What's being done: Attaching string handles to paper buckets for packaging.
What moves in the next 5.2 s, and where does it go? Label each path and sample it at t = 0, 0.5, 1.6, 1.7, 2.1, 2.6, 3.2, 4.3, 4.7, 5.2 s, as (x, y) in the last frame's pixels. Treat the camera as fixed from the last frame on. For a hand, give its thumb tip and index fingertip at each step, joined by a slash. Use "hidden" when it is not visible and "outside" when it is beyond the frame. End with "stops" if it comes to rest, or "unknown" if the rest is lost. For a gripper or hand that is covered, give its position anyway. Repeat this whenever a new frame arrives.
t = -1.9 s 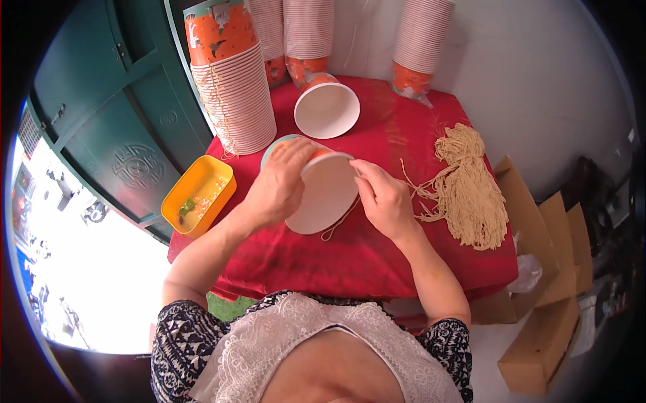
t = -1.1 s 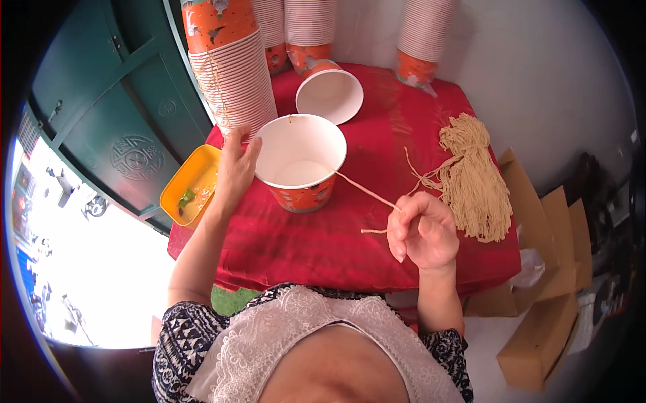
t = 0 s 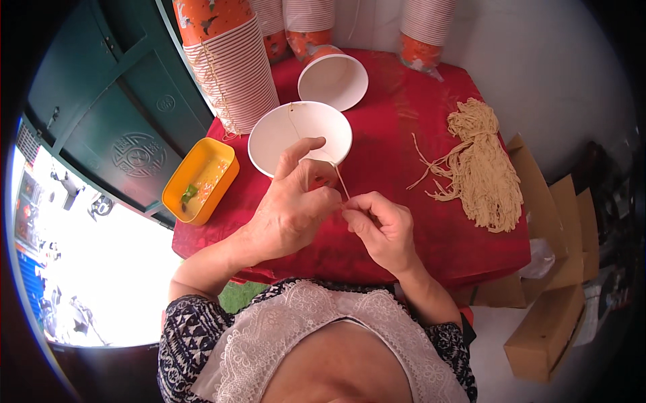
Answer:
orange Halloween paper bucket: (300, 136) (300, 136) (299, 146) (302, 146) (301, 144) (301, 143) (298, 138) (314, 108) (331, 135) (328, 137)
tan string handle: (342, 184) (335, 171) (330, 168) (332, 168) (330, 169) (326, 168) (326, 172) (319, 114) (336, 151) (342, 159)
left hand: (326, 205)/(334, 201) (280, 153)/(281, 152) (301, 156)/(303, 153) (302, 157)/(304, 154) (303, 158)/(302, 154) (303, 157)/(305, 156) (309, 177)/(309, 178) (317, 155)/(314, 151) (337, 189)/(335, 184) (341, 187)/(342, 180)
right hand: (348, 212)/(347, 203) (332, 202)/(339, 210) (327, 196)/(335, 206) (328, 196)/(335, 205) (325, 197)/(333, 204) (323, 193)/(331, 201) (319, 187)/(328, 191) (348, 155)/(352, 158) (359, 183)/(359, 184) (359, 178)/(357, 178)

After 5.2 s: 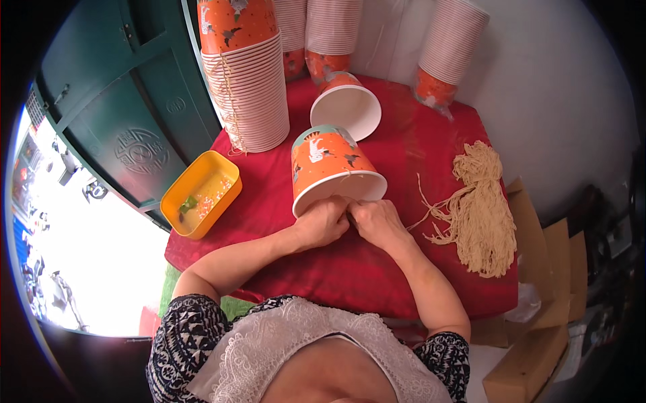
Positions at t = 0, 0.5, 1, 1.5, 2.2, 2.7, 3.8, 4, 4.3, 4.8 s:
orange Halloween paper bucket: (335, 169) (316, 169) (316, 169) (313, 169) (316, 168) (315, 167) (320, 166) (321, 166) (321, 166) (313, 166)
tan string handle: (346, 191) (344, 203) (330, 209) (317, 212) (322, 210) (320, 212) (321, 212) (322, 212) (322, 212) (323, 203)
left hand: (341, 219)/(343, 212) (339, 210)/(336, 211) (339, 217)/(339, 212) (338, 211)/(335, 211) (340, 208)/(336, 209) (338, 211)/(335, 210) (337, 209)/(336, 202) (340, 210)/(336, 204) (337, 210)/(332, 205) (329, 204)/(326, 203)
right hand: (360, 212)/(358, 212) (358, 213)/(363, 210) (336, 236)/(330, 230) (355, 208)/(355, 202) (344, 214)/(348, 213) (347, 205)/(349, 201) (353, 203)/(348, 195) (353, 204)/(348, 197) (350, 209)/(350, 205) (348, 217)/(349, 213)

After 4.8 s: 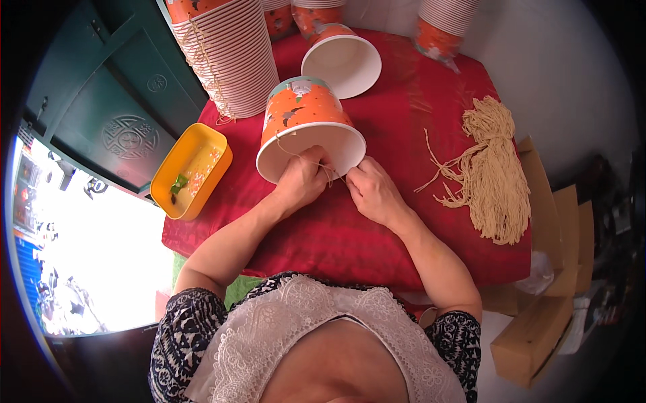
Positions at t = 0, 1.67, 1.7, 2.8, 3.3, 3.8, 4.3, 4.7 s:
tan string handle: (321, 166) (345, 173) (344, 173) (342, 176) (328, 198) (324, 192) stops
left hand: (329, 167)/(325, 166) (337, 181)/(337, 175) (337, 181)/(337, 175) (334, 174)/(333, 175) (339, 170)/(336, 173) (345, 170)/(342, 173) (344, 163)/(343, 170) (340, 167)/(338, 169)
right hand: (351, 181)/(351, 176) (353, 179)/(353, 165) (352, 180)/(352, 167) (360, 193)/(364, 199) (361, 167)/(360, 169) (353, 172)/(355, 167) (348, 171)/(352, 168) (349, 169)/(352, 168)

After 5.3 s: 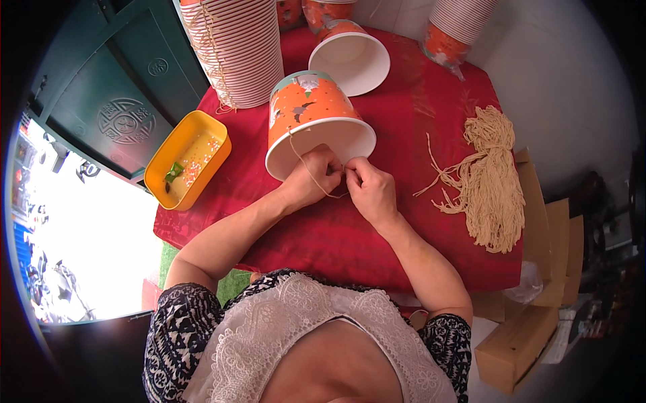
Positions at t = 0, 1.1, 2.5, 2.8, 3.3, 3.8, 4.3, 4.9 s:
orange Halloween paper bucket: (316, 122) (319, 121) (316, 121) (319, 121) (321, 118) (330, 124) (379, 59) (361, 16)
tan string handle: (323, 188) (324, 193) (325, 185) (326, 186) (332, 190) (335, 195) (377, 163) (365, 125)
left hand: (335, 175)/(334, 173) (337, 175)/(336, 171) (332, 167)/(329, 167) (334, 166)/(328, 166) (336, 167)/(330, 167) (337, 179)/(335, 182) (299, 35)/(320, 50) (297, 6)/(325, 7)
right hand: (350, 169)/(353, 168) (348, 171)/(348, 172) (355, 181)/(355, 180) (352, 186)/(353, 185) (364, 169)/(374, 178) (373, 148)/(373, 161) (437, 104)/(425, 115) (425, 69)/(421, 71)

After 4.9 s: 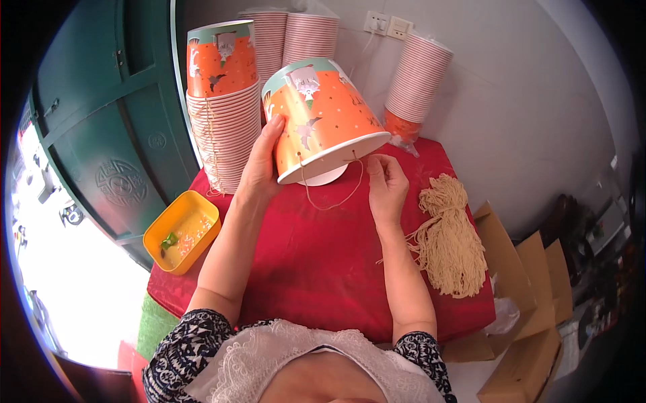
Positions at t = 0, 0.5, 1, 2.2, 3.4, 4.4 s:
orange Halloween paper bucket: (321, 121) (347, 142) (331, 128) (339, 141) (356, 165) (307, 185)
tan string handle: (327, 209) (342, 234) (337, 225) (336, 214) (311, 209) hidden
left hand: (275, 117)/(295, 114) (310, 151)/(309, 123) (291, 128)/(309, 121) (313, 137)/(324, 135) (305, 140)/(288, 117) (243, 209)/(273, 234)
right hand: (371, 157)/(370, 159) (369, 165)/(378, 156) (370, 165)/(369, 165) (344, 183)/(343, 178) (321, 204)/(321, 206) (327, 194)/(331, 198)

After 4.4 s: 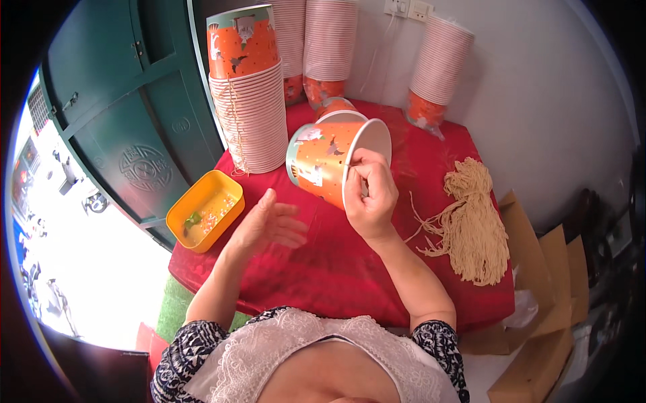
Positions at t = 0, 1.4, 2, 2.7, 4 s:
orange Halloween paper bucket: (333, 161) (316, 126) (153, 86) (184, 22) (241, 27)
tan string handle: hidden hidden (197, 142) (200, 70) (233, 77)
left hand: (268, 186)/(297, 212) (303, 148)/(286, 129) (148, 99)/(126, 105) (179, 19)/(172, 29) (245, 30)/(221, 12)
right hand: (353, 171)/(356, 175) (318, 191)/(317, 188) (319, 202)/(318, 180) (325, 209)/(321, 205) (322, 212)/(323, 208)

